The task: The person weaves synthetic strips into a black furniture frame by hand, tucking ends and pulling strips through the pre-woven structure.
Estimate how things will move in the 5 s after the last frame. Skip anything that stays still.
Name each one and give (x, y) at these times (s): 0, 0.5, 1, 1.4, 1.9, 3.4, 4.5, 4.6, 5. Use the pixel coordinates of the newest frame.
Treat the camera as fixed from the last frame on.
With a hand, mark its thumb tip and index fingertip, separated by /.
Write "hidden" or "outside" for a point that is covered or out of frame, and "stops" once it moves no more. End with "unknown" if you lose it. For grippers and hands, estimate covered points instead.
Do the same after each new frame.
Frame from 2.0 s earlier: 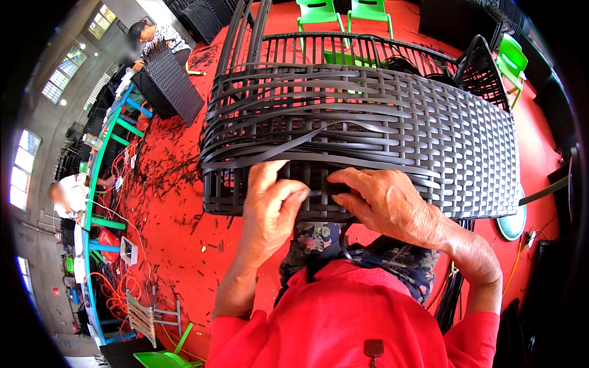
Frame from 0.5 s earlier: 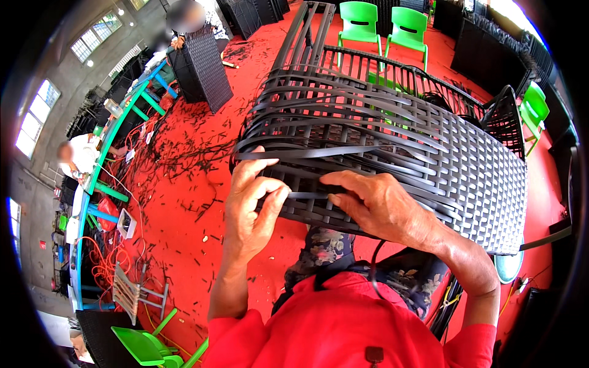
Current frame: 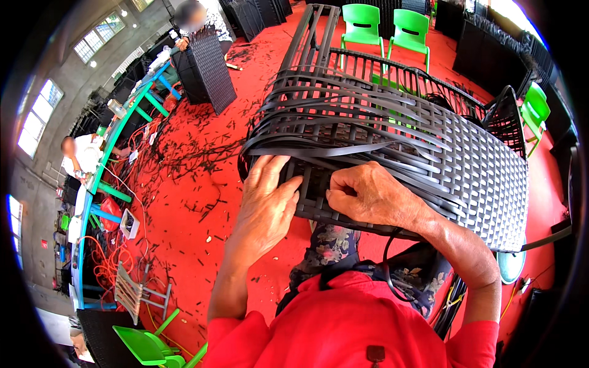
black synthetic weaving strip: (315, 195) (302, 185) (276, 186) (275, 182) (257, 174) (250, 166) (264, 138) (272, 135) (277, 134)
left hand: (293, 195)/(298, 182) (285, 182)/(282, 182) (254, 188)/(256, 176) (261, 185)/(267, 175) (240, 169)/(244, 175) (227, 168)/(238, 168) (271, 177)/(281, 178) (271, 176)/(278, 171) (272, 170)/(279, 169)
right hand: (335, 196)/(344, 199) (328, 195)/(330, 181) (298, 187)/(307, 191) (290, 185)/(301, 186) (290, 171)/(289, 160) (268, 180)/(259, 164) (271, 159)/(263, 141) (277, 157)/(267, 137) (285, 158)/(270, 136)

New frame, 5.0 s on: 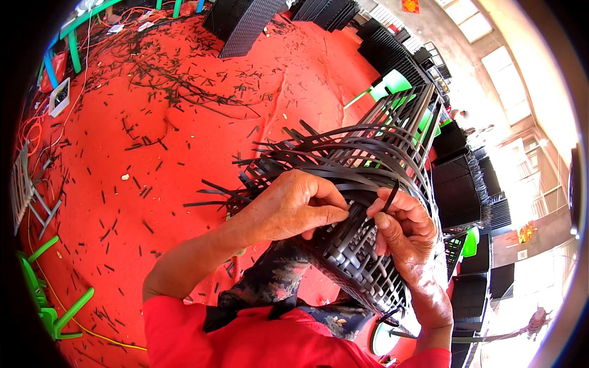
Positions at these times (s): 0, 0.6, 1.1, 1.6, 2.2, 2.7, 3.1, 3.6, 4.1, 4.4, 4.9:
black woven furniture frame: (391, 182) (391, 182) (423, 228) (422, 225) (389, 186) (384, 180) (391, 175) (418, 181) (386, 178) (377, 177) (406, 179)
black synthetic weaving strip: (391, 198) (392, 217) (375, 200) (366, 213) (386, 225) (384, 227) (381, 231) (366, 235) (382, 229) (382, 228) (374, 229)
left hand: (347, 217)/(343, 215) (328, 226)/(331, 223) (314, 244)/(317, 215) (320, 216)/(316, 205) (335, 208)/(332, 211) (339, 203)/(342, 196) (346, 201)/(340, 202) (339, 197)/(334, 204) (335, 201)/(334, 197) (331, 205)/(334, 194) (345, 194)/(344, 187)
right hand: (378, 222)/(380, 191) (373, 228)/(380, 216) (357, 212)/(365, 200) (349, 225)/(355, 217) (371, 233)/(377, 217) (367, 230)/(377, 217) (361, 231)/(372, 219) (351, 236)/(363, 225) (359, 230)/(371, 217) (359, 232)/(370, 218) (351, 231)/(365, 219)

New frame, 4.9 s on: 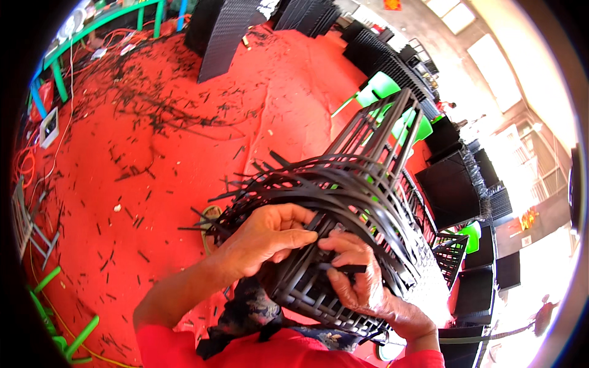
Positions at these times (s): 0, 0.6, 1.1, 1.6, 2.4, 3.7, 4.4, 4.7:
black woven furniture frame: (377, 221) (375, 220) (372, 224) (366, 238) (366, 241) (371, 226) (368, 201) (368, 201)
black synthetic weaving strip: (348, 269) (337, 274) (330, 276) (313, 279) (301, 275) (349, 265) (287, 254) (307, 276)
left hand: (314, 235)/(316, 224) (312, 223)/(311, 208) (307, 224)/(306, 205) (294, 230)/(291, 211) (277, 235)/(273, 219) (290, 256)/(290, 249) (292, 255)/(292, 248) (293, 252)/(293, 246)
right hand: (325, 270)/(336, 261) (316, 273)/(326, 263) (310, 275)/(321, 263) (300, 276)/(315, 265) (295, 278)/(309, 269) (330, 274)/(333, 261) (308, 265)/(303, 260) (326, 280)/(329, 276)

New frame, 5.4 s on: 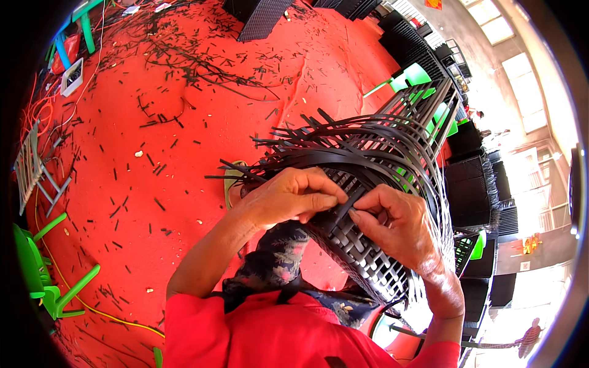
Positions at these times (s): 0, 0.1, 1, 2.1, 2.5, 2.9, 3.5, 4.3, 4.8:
black woven furniture frame: (396, 179) (396, 179) (396, 179) (396, 179) (396, 179) (396, 179) (396, 179) (396, 179) (394, 203)
black synthetic weaving strip: (348, 204) (345, 209) (312, 190) (333, 200) (324, 194) (307, 191) (320, 195) (317, 198) (249, 174)
left hand: (333, 204)/(344, 198) (330, 209)/(336, 206) (294, 182)/(297, 188) (328, 202)/(330, 208) (314, 189)/(311, 197) (303, 181)/(304, 190) (315, 194)/(325, 203) (311, 188)/(307, 195) (213, 155)/(211, 158)
right hand: (358, 216)/(363, 211) (356, 218)/(363, 212) (340, 203)/(331, 184) (346, 199)/(346, 192) (346, 197)/(337, 183) (324, 200)/(313, 187) (338, 186)/(340, 186) (334, 218)/(333, 203) (378, 296)/(393, 275)

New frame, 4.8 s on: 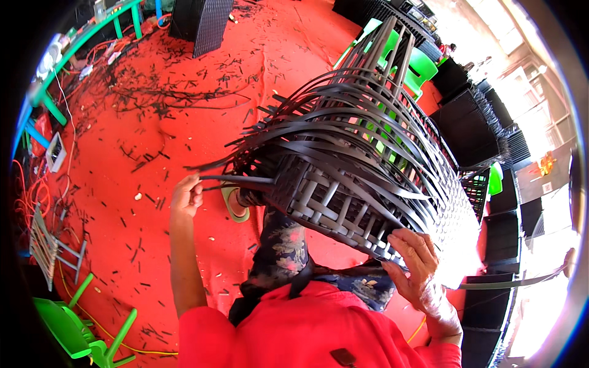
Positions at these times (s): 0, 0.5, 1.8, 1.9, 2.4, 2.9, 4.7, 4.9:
black woven furniture frame: (387, 161) (404, 172) (433, 218) (433, 218) (430, 213) (428, 206) (417, 196) (415, 196)
black synthetic weaving strip: (235, 179) (202, 176) hidden hidden hidden hidden hidden hidden
left hand: (195, 174)/(195, 177) (157, 164)/(157, 168) (401, 251)/(412, 244) (399, 254)/(411, 246) (387, 246)/(402, 238) (385, 243)/(397, 240) (357, 238)/(372, 223) (349, 229)/(360, 210)
right hand: (387, 263)/(393, 238) (398, 256)/(406, 234) (402, 287)/(417, 275) (404, 284)/(422, 269) (404, 277)/(418, 265) (391, 273)/(404, 256) (378, 268)/(394, 246) (379, 266)/(395, 244)

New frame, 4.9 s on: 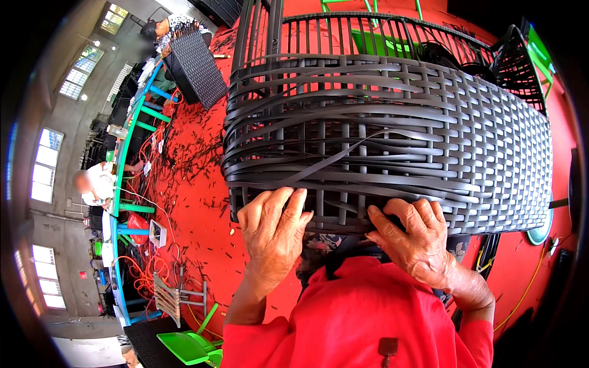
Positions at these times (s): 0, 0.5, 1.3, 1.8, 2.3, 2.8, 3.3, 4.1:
black woven furniture frame: (387, 133) (380, 129) (341, 123) (304, 124) (334, 105) (363, 111) (355, 93) (332, 100)
left hand: (307, 212)/(300, 193) (309, 225)/(291, 203) (286, 225)/(246, 199) (286, 229)/(254, 188) (282, 219)/(263, 192) (220, 198)/(226, 187) (257, 36)/(265, 42) (268, 43)/(258, 45)
right hand: (376, 237)/(376, 209) (379, 236)/(377, 210) (387, 236)/(386, 209) (401, 232)/(404, 203) (396, 236)/(401, 210) (390, 244)/(382, 218) (409, 244)/(399, 224) (412, 238)/(400, 225)

